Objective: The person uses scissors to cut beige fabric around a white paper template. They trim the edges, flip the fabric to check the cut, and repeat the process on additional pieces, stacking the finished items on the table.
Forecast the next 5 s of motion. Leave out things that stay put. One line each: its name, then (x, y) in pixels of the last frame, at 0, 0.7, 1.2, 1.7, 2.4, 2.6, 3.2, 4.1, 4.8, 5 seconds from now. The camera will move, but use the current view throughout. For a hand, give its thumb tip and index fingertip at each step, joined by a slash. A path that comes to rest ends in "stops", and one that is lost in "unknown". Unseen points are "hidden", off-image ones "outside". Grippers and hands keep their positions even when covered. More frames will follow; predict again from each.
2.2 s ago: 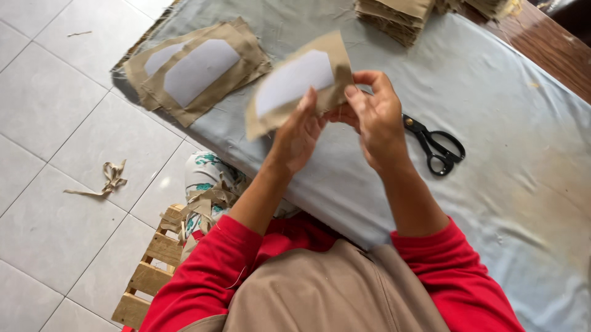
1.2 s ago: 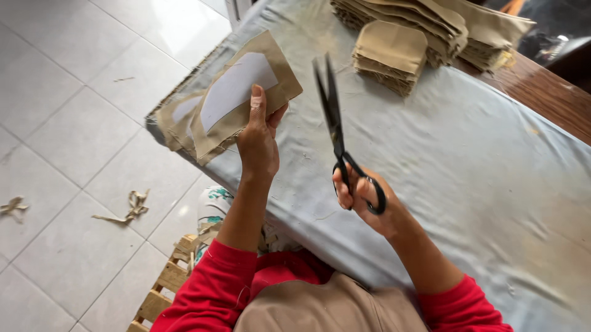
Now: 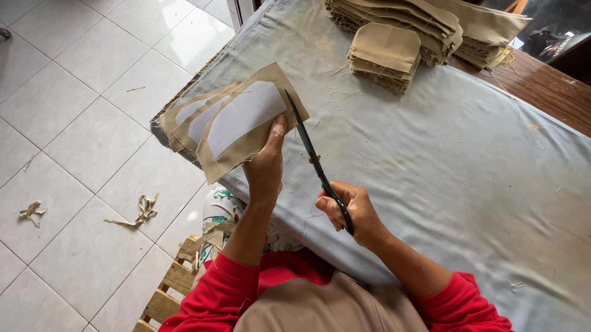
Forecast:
beige fabric piece with white template: (249, 120) (261, 129) (250, 129) (235, 119) (224, 121) (215, 120) (221, 129) (237, 125) (255, 143) (262, 147)
black tailor scissors: (314, 160) (320, 158) (316, 161) (314, 166) (309, 171) (305, 174) (304, 180) (305, 178) (309, 175) (313, 172)
left hand: (283, 123)/(256, 108) (301, 140)/(281, 124) (290, 131)/(283, 119) (264, 128)/(254, 113) (251, 129)/(242, 117) (243, 132)/(234, 120) (247, 155)/(243, 140) (249, 137)/(177, 91) (266, 157)/(208, 99) (273, 162)/(219, 103)
right hand: (318, 200)/(319, 205) (323, 197)/(321, 203) (318, 200)/(322, 210) (321, 209)/(318, 210) (313, 211)/(319, 221) (313, 216)/(317, 217) (313, 220)/(318, 222) (309, 219)/(318, 225) (313, 218)/(316, 222) (317, 218)/(316, 217)

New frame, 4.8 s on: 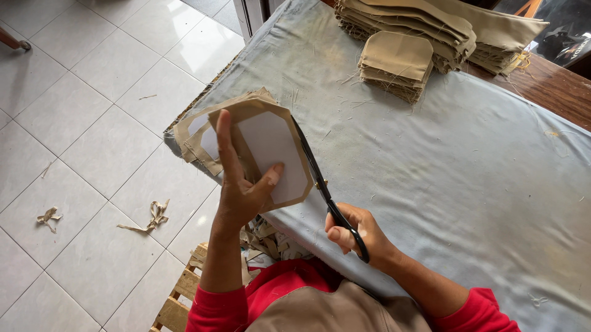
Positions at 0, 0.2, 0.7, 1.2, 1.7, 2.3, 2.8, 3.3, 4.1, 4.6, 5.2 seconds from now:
beige fabric piece with white template: (268, 155) (274, 159) (272, 156) (271, 161) (258, 177) (235, 170) (260, 173) (259, 181) (261, 184) (265, 186) (251, 187)
black tailor scissors: (321, 185) (326, 182) (326, 185) (326, 184) (320, 192) (315, 203) (319, 199) stops
left hand: (279, 169)/(221, 113) (286, 174)/(232, 116) (286, 171)/(229, 114) (281, 179)/(245, 117) (254, 189)/(246, 128) (233, 169)/(224, 114) (254, 178)/(246, 124) (253, 190)/(245, 132) (253, 192)/(249, 136) (258, 193)/(253, 136) (247, 183)/(242, 137)
right hand: (325, 229)/(329, 233) (330, 229)/(328, 228) (328, 227)/(332, 236) (327, 225)/(334, 236) (330, 242)/(327, 232) (334, 256)/(328, 248) (339, 249)/(329, 246) (340, 249)/(329, 243) (334, 251)/(326, 243) (341, 251)/(329, 244) (328, 247)/(339, 251)

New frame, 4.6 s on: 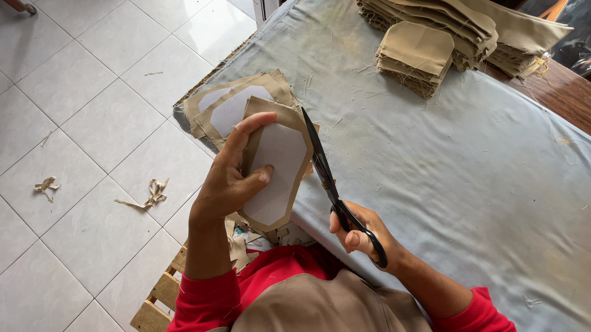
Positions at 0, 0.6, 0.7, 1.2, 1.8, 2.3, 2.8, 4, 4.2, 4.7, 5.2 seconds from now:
beige fabric piece with white template: (275, 166) (262, 166) (253, 162) (244, 177) (242, 192) (244, 202) (297, 216) (256, 147) stops
black tailor scissors: (329, 184) (327, 188) (325, 189) (322, 194) (321, 198) (321, 199) (350, 164) (334, 177) stops
left hand: (268, 172)/(268, 114) (258, 161)/(257, 114) (253, 154)/(239, 98) (249, 162)/(260, 154) (256, 177)/(260, 174) (260, 188)/(267, 182) (317, 204)/(320, 197) (267, 146)/(277, 126) (267, 148)/(276, 128) (270, 146)/(279, 128) (272, 148)/(283, 130)
right hand: (344, 238)/(332, 231) (331, 233)/(341, 238) (331, 234)/(343, 241) (334, 246)/(339, 242) (333, 252)/(335, 246) (331, 252)/(336, 248) (345, 210)/(349, 217) (335, 226)/(332, 216) (335, 227)/(332, 218) (336, 232)/(332, 219) (334, 227)/(331, 223)

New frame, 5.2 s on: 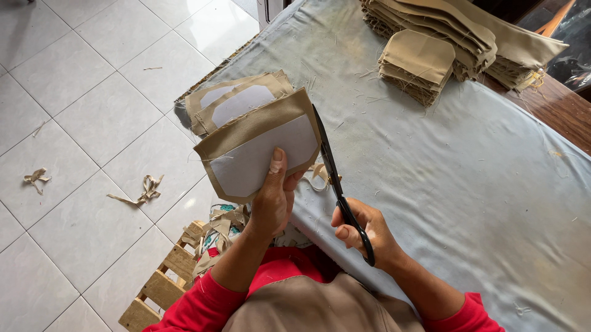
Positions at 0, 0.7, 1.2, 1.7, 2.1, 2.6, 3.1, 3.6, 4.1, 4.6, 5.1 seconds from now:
beige fabric piece with white template: (260, 148) (263, 157) (272, 161) (260, 115) (285, 98) (278, 105) (273, 112) (272, 111) stops
black tailor scissors: (336, 182) (337, 180) (343, 180) (358, 178) (379, 198) (368, 198) (364, 199) (364, 198) (368, 200) stops
left hand: (276, 148)/(287, 131) (285, 162)/(277, 137) (292, 166)/(282, 137) (278, 122)/(283, 107) (297, 102)/(317, 100) (296, 105)/(309, 96) (292, 109)/(308, 102) (292, 110)/(308, 103) (281, 115)/(304, 104) (284, 117)/(298, 104) (283, 120)/(300, 106)
right hand: (333, 229)/(330, 225) (337, 231)/(337, 230) (339, 227)/(339, 229) (362, 229)/(363, 227) (385, 242)/(395, 249) (373, 242)/(383, 251) (369, 243)/(380, 251) (367, 241)/(382, 251) (372, 247)/(383, 255) stops

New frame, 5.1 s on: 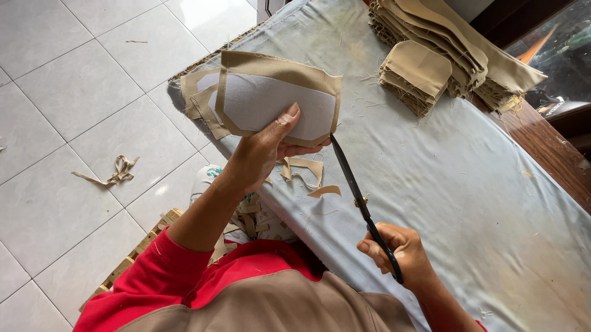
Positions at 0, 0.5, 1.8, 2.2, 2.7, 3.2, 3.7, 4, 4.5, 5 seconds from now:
beige fabric piece with white template: (279, 99) (326, 149) (301, 89) (301, 87) (281, 80) (281, 84) (286, 85) (302, 105) (340, 132) (353, 137)
black tailor scissors: (361, 202) (389, 127) (348, 206) (349, 206) (340, 208) (335, 208) (348, 202) (432, 173) stops
left hand: (295, 111)/(310, 100) (328, 168)/(337, 150) (286, 113)/(299, 102) (287, 112)/(301, 101) (275, 111)/(294, 98) (277, 113)/(292, 100) (277, 114)/(282, 99) (291, 125)/(289, 120) (323, 157)/(312, 158) (325, 157)/(332, 154)
right hand: (361, 245)/(375, 256) (365, 169)/(367, 181) (349, 250)/(357, 258) (349, 248)/(358, 259) (339, 256)/(348, 261) (334, 251)/(346, 260) (350, 241)/(356, 249) (431, 208)/(442, 201) (351, 153)/(349, 147) (348, 155)/(353, 155)

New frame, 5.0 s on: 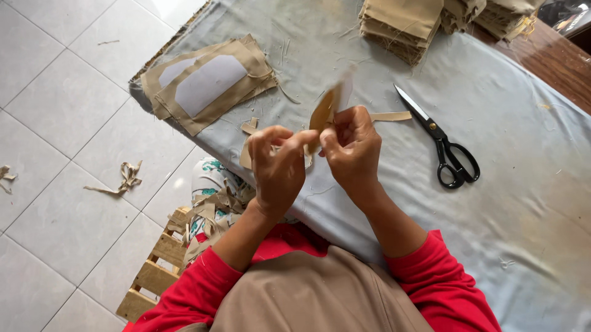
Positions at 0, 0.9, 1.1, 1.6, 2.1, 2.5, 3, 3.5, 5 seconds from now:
beige fabric piece with white template: (331, 107) (288, 137) (303, 129) (294, 149) (293, 153) (295, 166) (303, 152) (295, 151) (299, 130)
left hand: (303, 135)/(310, 131) (300, 125)/(297, 125) (284, 132)/(279, 123) (303, 131)/(302, 123) (301, 134)/(294, 126) (296, 141)/(295, 134) (299, 141)/(288, 137) (284, 145)/(276, 137) (308, 154)/(301, 122)
right hand: (330, 127)/(336, 127) (310, 114)/(317, 113) (329, 107)/(333, 109) (313, 120)/(319, 117) (314, 122)/(296, 115) (305, 138)/(287, 142) (308, 145)/(307, 147) (307, 156)/(301, 154) (319, 158)/(329, 153)

